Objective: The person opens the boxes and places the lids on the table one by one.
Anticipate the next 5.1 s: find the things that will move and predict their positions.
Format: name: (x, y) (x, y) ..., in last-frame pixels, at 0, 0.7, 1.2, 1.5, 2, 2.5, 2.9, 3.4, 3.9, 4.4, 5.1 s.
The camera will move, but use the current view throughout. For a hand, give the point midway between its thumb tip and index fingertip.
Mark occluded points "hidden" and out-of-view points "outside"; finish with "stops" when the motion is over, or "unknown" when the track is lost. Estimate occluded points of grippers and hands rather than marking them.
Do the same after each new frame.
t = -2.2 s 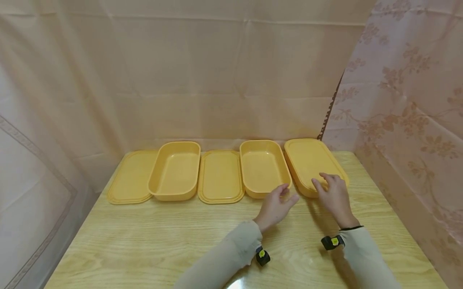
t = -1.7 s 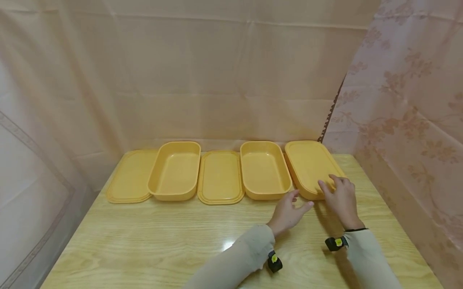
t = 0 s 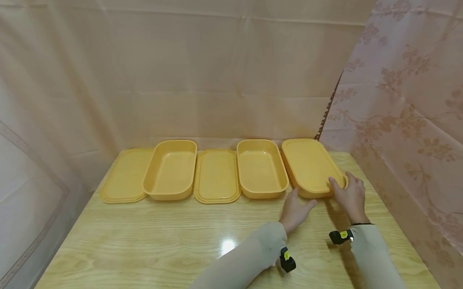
left hand: (307, 192) (306, 188) (303, 185) (303, 185) (302, 184) (302, 184) (302, 184) (302, 184) (302, 184) (302, 185) (300, 190)

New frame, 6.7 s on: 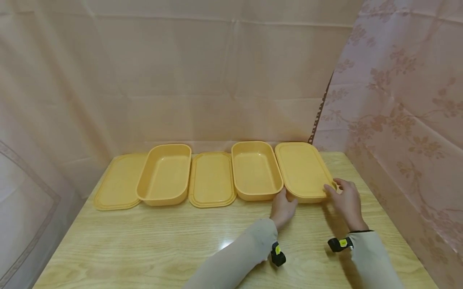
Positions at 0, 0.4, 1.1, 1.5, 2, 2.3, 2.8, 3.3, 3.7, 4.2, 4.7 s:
right hand: (331, 182) (323, 182) (309, 189) (306, 193) (305, 196) (304, 197) (304, 196) (304, 196) (305, 195) stops

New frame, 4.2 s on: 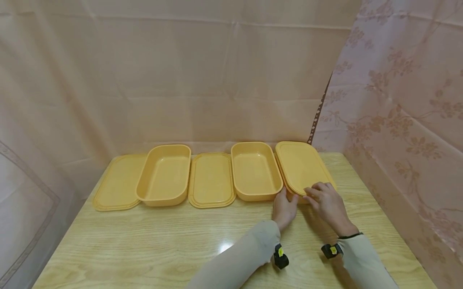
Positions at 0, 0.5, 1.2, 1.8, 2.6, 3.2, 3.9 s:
yellow plastic lid: (305, 169) (305, 168) (305, 165) (306, 162) (308, 158) (310, 154) (316, 150)
right hand: (306, 195) (306, 193) (309, 190) (311, 188) (315, 183) (322, 178) (331, 175)

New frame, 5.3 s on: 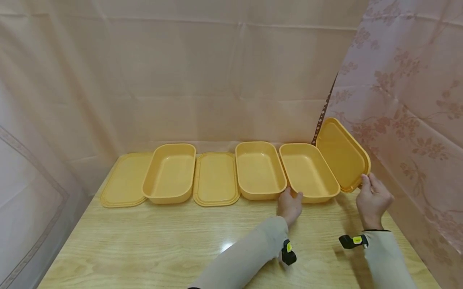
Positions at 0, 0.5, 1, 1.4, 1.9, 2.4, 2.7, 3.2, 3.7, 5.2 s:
yellow plastic lid: (342, 155) (348, 156) (351, 159) (352, 161) (353, 163) (352, 166) (352, 169) (350, 171) (349, 174) (347, 177)
right hand: (365, 172) (372, 174) (377, 177) (377, 180) (378, 181) (379, 185) (377, 187) (373, 190) (370, 197) (370, 204)

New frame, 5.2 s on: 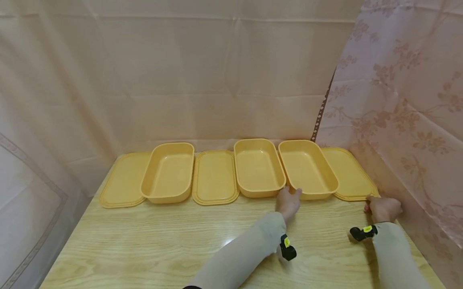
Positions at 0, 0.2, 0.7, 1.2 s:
right hand: (370, 200) (369, 201) (365, 201) (359, 200)

